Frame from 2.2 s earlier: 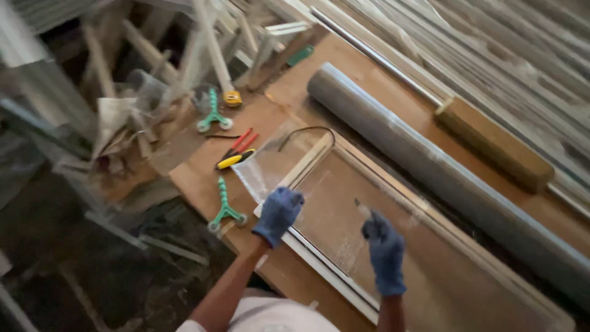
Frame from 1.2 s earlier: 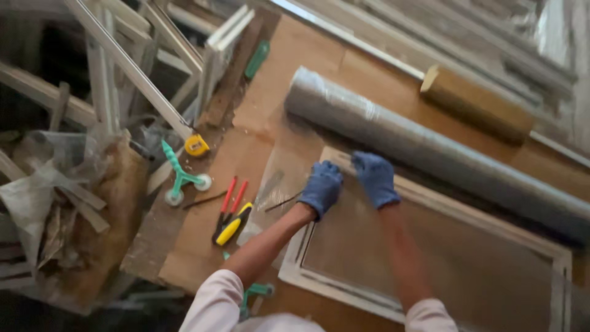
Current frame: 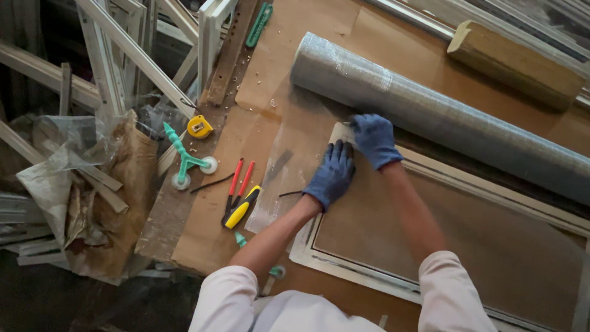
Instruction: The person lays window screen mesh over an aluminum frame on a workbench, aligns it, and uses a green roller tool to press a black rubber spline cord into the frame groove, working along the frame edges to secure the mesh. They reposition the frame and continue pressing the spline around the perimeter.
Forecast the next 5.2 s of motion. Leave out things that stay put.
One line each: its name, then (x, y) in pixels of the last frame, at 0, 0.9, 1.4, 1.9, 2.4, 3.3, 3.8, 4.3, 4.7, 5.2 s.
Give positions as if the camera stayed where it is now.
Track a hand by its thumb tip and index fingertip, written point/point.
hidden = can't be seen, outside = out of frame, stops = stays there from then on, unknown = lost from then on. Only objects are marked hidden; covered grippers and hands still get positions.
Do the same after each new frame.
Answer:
black rubber spline cord: (293, 193) (300, 157) (303, 163) (303, 162) (303, 162) (302, 163) (303, 162) (302, 162) hidden hidden
small flat metal blade: (347, 124) hidden hidden hidden hidden hidden hidden hidden hidden (236, 135)
left hand: (357, 165)/(351, 146) (377, 160)/(384, 121) (376, 164)/(383, 139) (377, 165)/(380, 140) (380, 166)/(381, 141) (375, 162)/(377, 138) (370, 166)/(373, 148) (378, 166)/(375, 145) (369, 159)/(366, 147) (367, 149)/(363, 146)
right hand: (349, 119)/(349, 117) (352, 113)/(352, 114) (347, 118)/(350, 121) (340, 115)/(342, 115) (334, 114)/(335, 113) (288, 93)/(293, 96) (275, 82)/(283, 87) (296, 80)/(304, 79) (280, 98)/(283, 98) (257, 142)/(252, 125)

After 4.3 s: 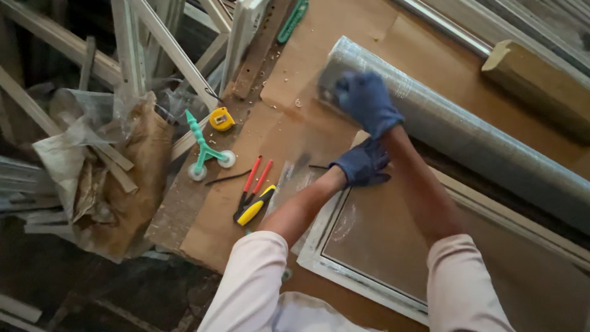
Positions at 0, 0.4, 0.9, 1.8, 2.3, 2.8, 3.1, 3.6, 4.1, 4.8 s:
white aluminum window frame with screen mesh: (452, 254) (452, 254) (452, 254) outside outside outside outside outside outside outside
black rubber spline cord: (320, 167) hidden hidden (360, 198) stops
left hand: (397, 180)/(396, 159) (388, 172)/(386, 159) (389, 162)/(384, 159) (321, 247)/(316, 245) (364, 299)/(365, 299) (409, 299)/(412, 304) (430, 310)/(430, 326) (432, 307)/(432, 321) (429, 302)/(428, 311) (435, 308)/(435, 315)
right hand: (326, 84)/(334, 84) (306, 100)/(308, 100) (278, 143)/(275, 125) outside outside outside outside (566, 285)/outside (545, 244)/(563, 230) (555, 259)/outside

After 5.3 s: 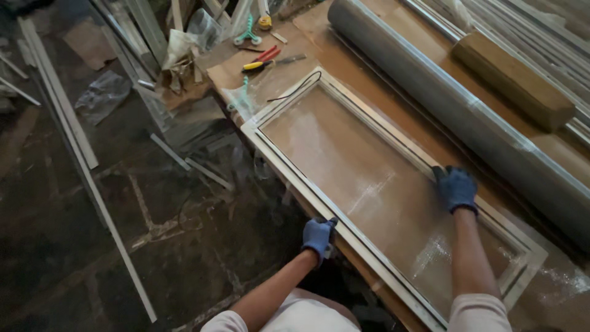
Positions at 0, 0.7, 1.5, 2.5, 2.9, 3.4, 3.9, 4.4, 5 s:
white aluminum window frame with screen mesh: (378, 198) (376, 224) (402, 207) (388, 200) (377, 166) (378, 149) (481, 258) stops
green Y-shaped spline roller: (242, 98) (242, 98) (242, 98) (242, 98) (242, 98) (246, 95) (247, 105) (322, 205) outside
black rubber spline cord: (300, 88) (285, 79) hidden outside hidden hidden hidden hidden outside
left hand: (338, 215)/(334, 226) (319, 229)/(320, 225) (351, 138)/(348, 121) (469, 193)/(453, 175) (340, 231)/(346, 233) (255, 87)/(243, 84) (257, 106)/(248, 109) (319, 207)/(332, 206) (418, 305)/(428, 299)
right hand: (428, 159)/(442, 166) (439, 192)/(459, 211) (471, 307)/(447, 312) (317, 233)/(299, 233) (334, 206)/(323, 204) (348, 203)/(344, 207) (331, 214)/(326, 221) (288, 223)/(294, 208) outside

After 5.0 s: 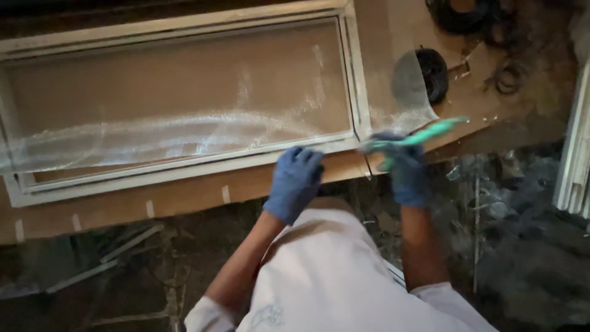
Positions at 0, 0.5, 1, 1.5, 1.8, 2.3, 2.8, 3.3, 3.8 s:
green Y-shaped spline roller: (406, 142) (413, 154) (385, 121) (371, 128) (380, 120) (360, 83) (353, 93) (344, 96) (336, 96)
black rubber spline cord: (366, 161) (366, 161) (354, 142) (355, 141) (354, 130) (355, 132) (355, 134) (358, 142) (358, 142)
left hand: (320, 168)/(320, 157) (349, 154)/(351, 156) (345, 134)/(350, 142) (347, 126)/(350, 138) (345, 122)/(348, 137) (343, 124)/(348, 136) (344, 125)/(347, 137) (334, 127)/(339, 140) (328, 127)/(333, 141)
right hand: (395, 150)/(380, 142) (391, 156)/(391, 144) (374, 120)/(361, 121) (361, 121)/(363, 118) (368, 128)/(361, 123) (356, 105)/(354, 105) (350, 114)/(349, 112) (346, 119)/(350, 114) (340, 118)/(342, 116)

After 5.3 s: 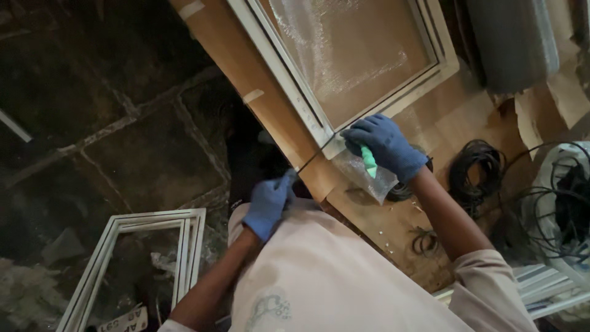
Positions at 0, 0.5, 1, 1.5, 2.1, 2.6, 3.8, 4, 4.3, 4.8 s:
green Y-shaped spline roller: (364, 153) (348, 154) (357, 150) (356, 160) (359, 163) (352, 161) (348, 162) (346, 151) (358, 169) (345, 159)
black rubber spline cord: (310, 161) (310, 155) (342, 91) (310, 68) (309, 69) (315, 70) (306, 69) stops
left hand: (293, 170)/(289, 196) (286, 154)/(290, 169) (343, 85)/(332, 80) (314, 83)/(303, 83) (315, 87)/(299, 87) (320, 88)/(299, 87) (314, 90)/(296, 91) stops
right hand: (353, 147)/(346, 138) (342, 143)/(343, 138) (340, 148)/(341, 140) (338, 153)/(341, 148) (340, 154)/(344, 149) (335, 154)/(339, 150) (332, 152)/(337, 152) (329, 146)/(334, 148) (337, 158)/(343, 157) (329, 152)/(336, 151)

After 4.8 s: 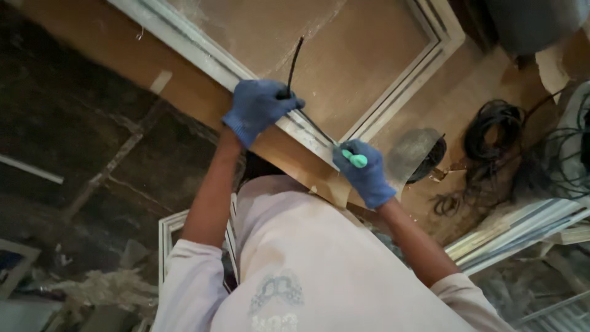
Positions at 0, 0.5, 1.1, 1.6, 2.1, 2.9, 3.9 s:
green Y-shaped spline roller: (352, 158) (355, 160) (337, 145) (331, 142) (380, 182) (366, 193) (412, 207)
black rubber spline cord: (289, 94) (288, 95) (283, 91) (281, 86) (299, 138) (309, 135) (334, 137)
left hand: (303, 103)/(288, 102) (301, 104)/(284, 104) (297, 102)/(283, 100) (293, 95)/(279, 90) (298, 142)/(292, 138) (315, 134)/(317, 126) (332, 138)/(335, 131)
right hand: (335, 154)/(342, 151) (336, 155)/(339, 151) (322, 147)/(329, 142) (323, 143)/(329, 140) (359, 176)/(357, 172) (346, 181)/(346, 176) (407, 197)/(407, 194)

